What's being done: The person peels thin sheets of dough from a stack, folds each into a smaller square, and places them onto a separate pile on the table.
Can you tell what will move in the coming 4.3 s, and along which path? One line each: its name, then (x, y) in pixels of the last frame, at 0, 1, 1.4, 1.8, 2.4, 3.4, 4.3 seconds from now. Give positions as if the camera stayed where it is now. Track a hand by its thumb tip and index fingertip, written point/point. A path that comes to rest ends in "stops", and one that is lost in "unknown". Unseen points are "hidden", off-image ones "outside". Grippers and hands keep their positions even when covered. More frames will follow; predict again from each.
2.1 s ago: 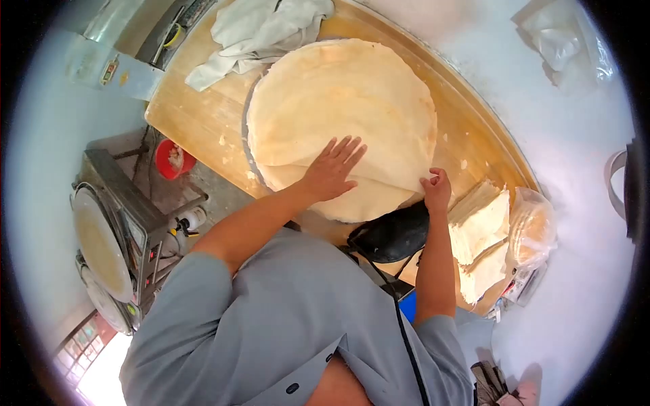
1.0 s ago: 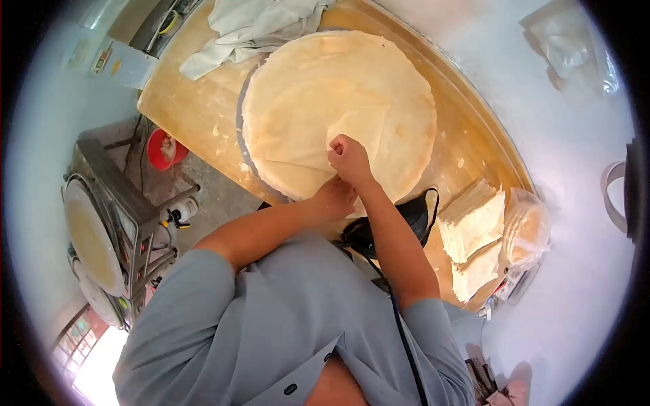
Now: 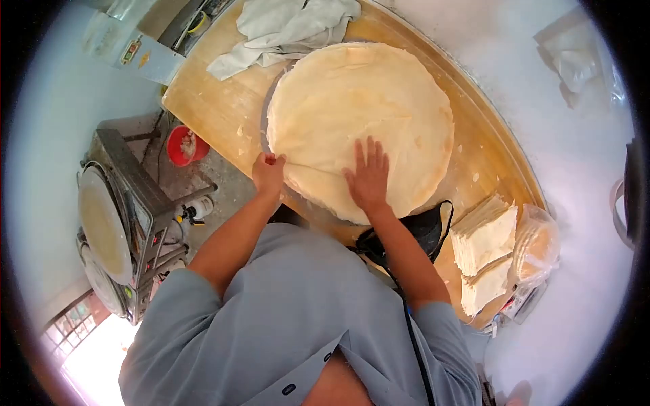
thin dough sheet: (345, 130) (389, 138) (381, 140) (381, 140) (413, 174) (495, 240) (495, 241)
left hand: (283, 156)/(273, 159) (372, 167)/(380, 163) (364, 146)/(379, 136) (366, 137)/(376, 113) (318, 159)/(322, 140) (308, 196)/(313, 184) (310, 201)/(314, 192)
right hand: (346, 171)/(360, 143) (377, 180)/(379, 178) (379, 176)/(381, 171) (382, 177)/(395, 167) (405, 183)/(407, 173) (480, 264)/(486, 259) (490, 224)/(507, 222)

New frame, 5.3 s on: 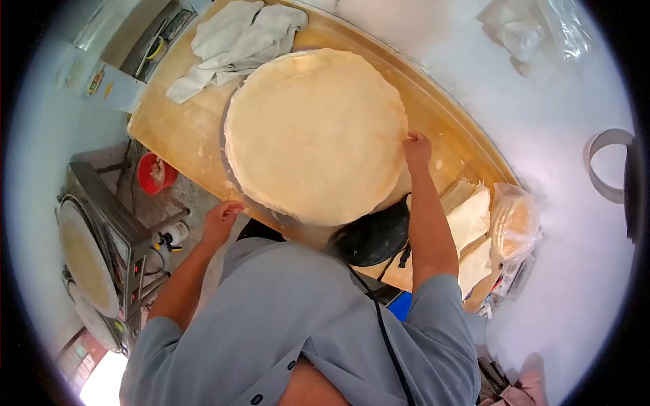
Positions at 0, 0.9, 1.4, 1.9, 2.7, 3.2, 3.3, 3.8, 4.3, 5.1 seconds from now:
thin dough sheet: (316, 136) (313, 135) (315, 135) (317, 134) (323, 125) (320, 136) (315, 133) (241, 127) (219, 86) (439, 177)
left hand: (237, 210)/(239, 204) (234, 211)/(236, 207) (237, 211)/(239, 206) (240, 207)/(242, 202) (369, 137)/(362, 131) (330, 116)/(333, 117) (311, 109)/(313, 109) (214, 77)/(218, 69) (99, 0)/outside (309, 154)/(296, 124)
right hand: (407, 140)/(408, 134) (401, 135)/(403, 132) (398, 137)/(402, 138) (387, 142)/(394, 143) (387, 114)/(377, 120) (396, 127)/(396, 124) (395, 127)/(396, 124) (347, 136)/(347, 125) (316, 240)/(335, 141) (581, 269)/(580, 261)

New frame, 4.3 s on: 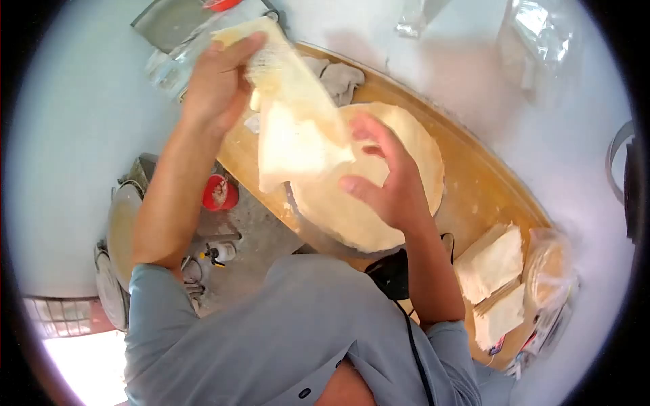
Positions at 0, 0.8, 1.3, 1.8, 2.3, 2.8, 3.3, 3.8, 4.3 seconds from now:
thin dough sheet: (295, 112) (437, 175) (389, 123) (361, 171) (361, 186) (366, 171) (368, 176) (368, 173) (358, 174)
left hand: (257, 34)/(263, 33) (353, 169)/(346, 146) (293, 85)/(297, 76) (283, 193)/(290, 185) (291, 226)/(295, 222) (328, 166)/(333, 157) (374, 226)/(389, 200) (378, 229)/(392, 201) (370, 227)/(377, 209)
right hand: (341, 172)/(356, 122) (471, 114)/(474, 115) (492, 78)/(487, 82) (438, 208)/(430, 194) (421, 237)/(416, 231) (429, 200)/(434, 204) (430, 214)/(435, 217) (431, 202)/(432, 202) (356, 184)/(360, 183)

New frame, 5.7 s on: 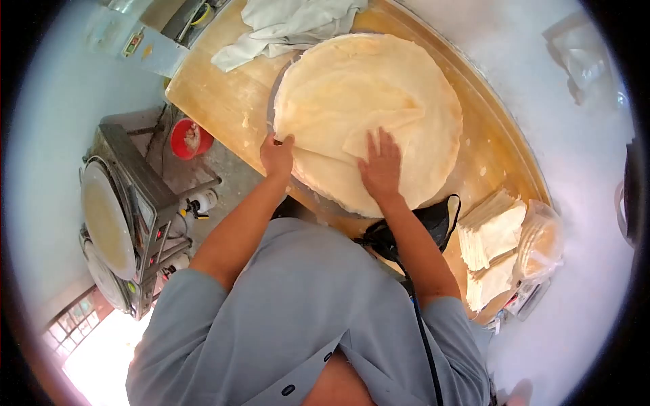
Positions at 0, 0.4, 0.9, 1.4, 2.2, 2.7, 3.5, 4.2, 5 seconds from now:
thin dough sheet: (350, 117) (379, 121) (382, 119) (368, 118) (374, 123) (377, 121) (374, 127) (379, 124) (387, 128)
left hand: (291, 137)/(285, 139) (374, 159)/(376, 151) (372, 167)/(375, 162) (369, 173)/(372, 167) (377, 123)/(376, 92) (374, 167)/(384, 148) (336, 124)/(340, 130) (361, 187)/(368, 174) (346, 147)/(341, 138)
right hand: (359, 159)/(372, 133) (343, 184)/(349, 166) (401, 118)/(397, 127) (365, 89)/(369, 89) (380, 163)/(388, 151) (384, 164)/(384, 155) (395, 156)/(395, 157) (366, 164)/(369, 159) (389, 156)/(394, 147)

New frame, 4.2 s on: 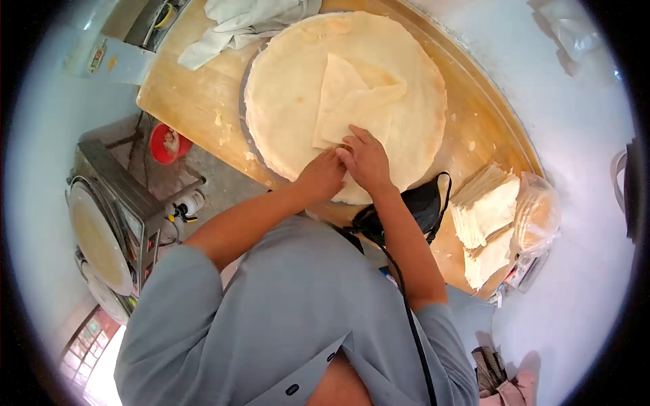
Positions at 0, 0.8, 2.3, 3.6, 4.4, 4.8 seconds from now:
thin dough sheet: (355, 107) (360, 108) (498, 212) (494, 208) stops
thin dough sheet: (302, 101) (302, 101) (302, 101) (356, 104) stops
left hand: (343, 175)/(350, 160) (323, 135)/(317, 125) (460, 251)/(479, 241) (337, 203)/(352, 183) (337, 197)/(343, 183) (340, 156)/(341, 144)
right hand: (346, 151)/(349, 144) (371, 139)/(374, 129) (507, 201)/(519, 209) (434, 147)/(439, 144) (422, 155)/(422, 156) (380, 141)/(379, 133)

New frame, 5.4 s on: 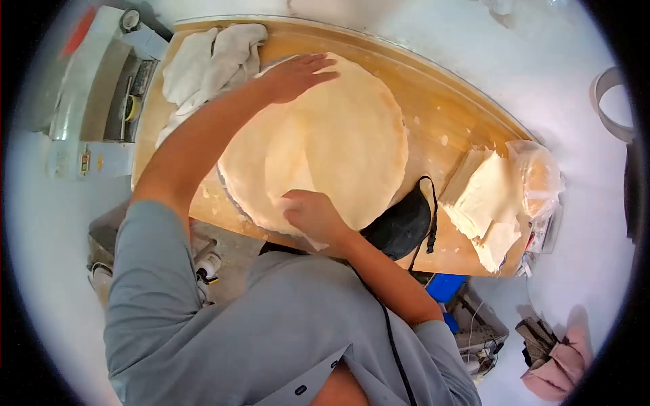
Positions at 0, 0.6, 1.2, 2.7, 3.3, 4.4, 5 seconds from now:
thin dough sheet: (289, 152) (271, 161) (258, 207) (306, 148) (306, 149) (291, 156) (283, 157)
left hand: (306, 79)/(336, 74) (255, 96)/(253, 94) (46, 127)/(56, 116) (241, 132)/(238, 125) (229, 180)/(224, 156) (337, 217)/(340, 201) (293, 204)/(285, 193)
right hand: (290, 211)/(286, 198) (308, 250)/(301, 234) (397, 188)/(392, 158) (405, 161)/(406, 156) (402, 170)/(409, 174) (303, 174)/(312, 167) (329, 152)/(333, 130)

